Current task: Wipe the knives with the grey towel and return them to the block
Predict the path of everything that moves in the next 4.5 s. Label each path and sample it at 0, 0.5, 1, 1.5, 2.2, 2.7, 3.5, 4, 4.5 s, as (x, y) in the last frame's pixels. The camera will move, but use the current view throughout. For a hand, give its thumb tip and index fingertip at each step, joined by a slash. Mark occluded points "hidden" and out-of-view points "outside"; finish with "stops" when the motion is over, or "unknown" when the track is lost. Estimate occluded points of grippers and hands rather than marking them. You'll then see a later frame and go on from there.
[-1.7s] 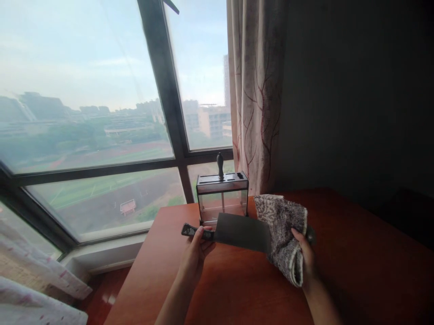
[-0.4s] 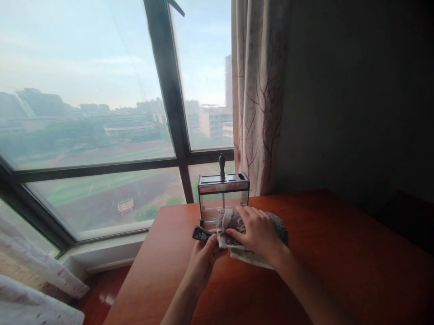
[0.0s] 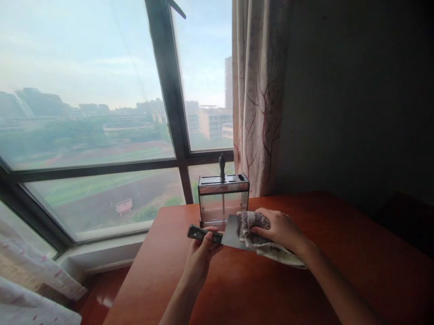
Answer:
black-handled cleaver: (231, 235) (229, 238) (229, 234) (225, 240) (230, 239) (228, 243) (228, 239) (228, 236) (228, 242)
grey speckled towel: (264, 239) (260, 241) (267, 242) (259, 245) (262, 246) (257, 247) (262, 249) (269, 253) (258, 248)
right hand: (252, 230)/(253, 219) (243, 231)/(251, 222) (249, 230)/(257, 222) (240, 233)/(246, 223) (240, 231)/(246, 221) (234, 233)/(243, 225) (239, 233)/(248, 225) (245, 234)/(255, 229) (234, 233)/(244, 224)

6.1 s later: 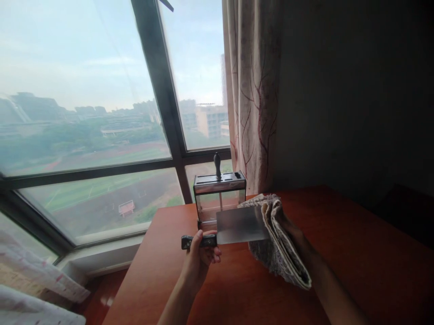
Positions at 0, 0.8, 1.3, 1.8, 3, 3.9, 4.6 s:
black-handled cleaver: (231, 228) (233, 227) (238, 223) (239, 223) (246, 223) (241, 219) (246, 226)
grey speckled towel: (279, 242) (274, 220) (262, 230) (249, 242) (250, 238) (245, 238) (266, 236)
left hand: (203, 231)/(215, 234) (209, 236)/(222, 235) (211, 234)/(223, 233) (219, 243)/(226, 241) (227, 242)/(227, 237) (213, 235)/(215, 225) (226, 241)/(232, 255)
right hand: (276, 213)/(264, 208) (283, 206)/(275, 203) unknown

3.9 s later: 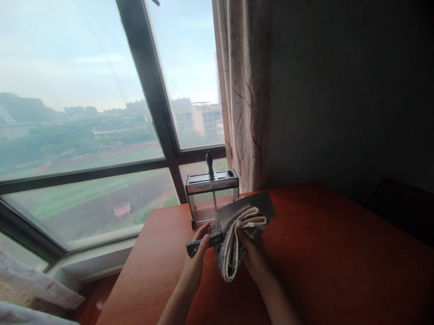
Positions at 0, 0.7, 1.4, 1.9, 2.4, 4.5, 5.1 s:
black-handled cleaver: (235, 218) (240, 224) (242, 221) (239, 228) (242, 222) (218, 226) (222, 238)
grey speckled towel: (239, 237) (260, 233) (256, 232) (280, 225) (250, 234) hidden (263, 230)
left hand: (206, 235)/(209, 224) (219, 240)/(226, 254) (224, 243)/(229, 237) (212, 239)/(219, 236) (221, 245)/(222, 225) (193, 231)/(200, 234) (198, 234)/(206, 239)
right hand: (238, 230)/(241, 219) (267, 225)/(255, 222) (258, 223)/(249, 222) (287, 218)/(278, 213) (250, 227)/(238, 225) unknown

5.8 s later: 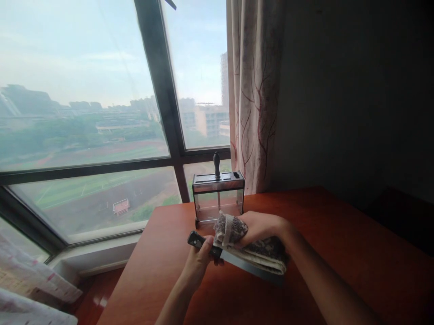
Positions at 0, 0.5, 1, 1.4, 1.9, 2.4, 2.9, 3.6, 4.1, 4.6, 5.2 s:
black-handled cleaver: (235, 258) (225, 248) (226, 226) (226, 225) (223, 222) (235, 225) (245, 232) (239, 231) (249, 239) (242, 234) (232, 225)
grey speckled towel: (250, 246) (263, 249) (268, 238) (265, 237) (262, 235) (269, 233) (248, 249) (260, 247) (247, 254) (255, 250) (276, 231)
left hand: (213, 236)/(216, 247) (197, 229)/(206, 239) (199, 228)/(206, 232) (201, 228)/(207, 231) (200, 230)/(204, 231) (208, 230)/(212, 243) (212, 231)/(218, 235) (206, 230)/(216, 224) (216, 233)/(221, 235) (210, 229)/(216, 223) (203, 227)/(213, 225)
right hand: (242, 250)/(236, 241) (254, 246)/(243, 227) (277, 226)/(264, 219) (272, 219)/(263, 210) (284, 226)/(264, 219) (283, 232)/(274, 221) (268, 234)/(254, 225) (280, 232)/(267, 228) (262, 237)/(254, 229) (277, 233)/(264, 225) (291, 231)/(278, 222)

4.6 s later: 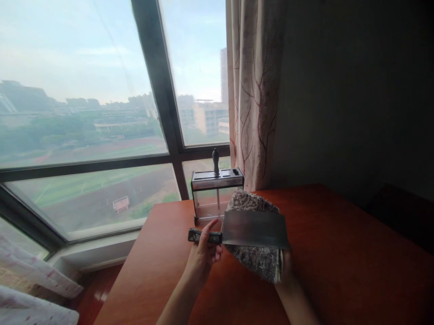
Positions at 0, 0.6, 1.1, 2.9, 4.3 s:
black-handled cleaver: (241, 231) (231, 222) (242, 227) (232, 224) (216, 237)
grey speckled towel: (254, 246) (275, 228) (277, 228) (261, 224) (248, 217)
left hand: (209, 227)/(215, 220) (202, 225)/(212, 222) (211, 230)/(223, 236) (217, 233)/(222, 230) (213, 232)/(220, 227)
right hand: (276, 230)/(263, 222) (290, 228)/(277, 219) (289, 227)/(280, 219) (251, 244)/(253, 228) (237, 238)/(234, 211)

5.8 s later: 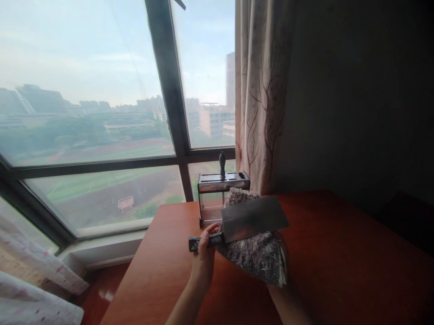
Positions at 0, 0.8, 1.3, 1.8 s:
black-handled cleaver: (243, 224) (231, 235) (224, 239) (224, 239)
left hand: (207, 231)/(217, 225) (192, 228)/(202, 226) (190, 226)/(198, 227) (191, 224)/(202, 227)

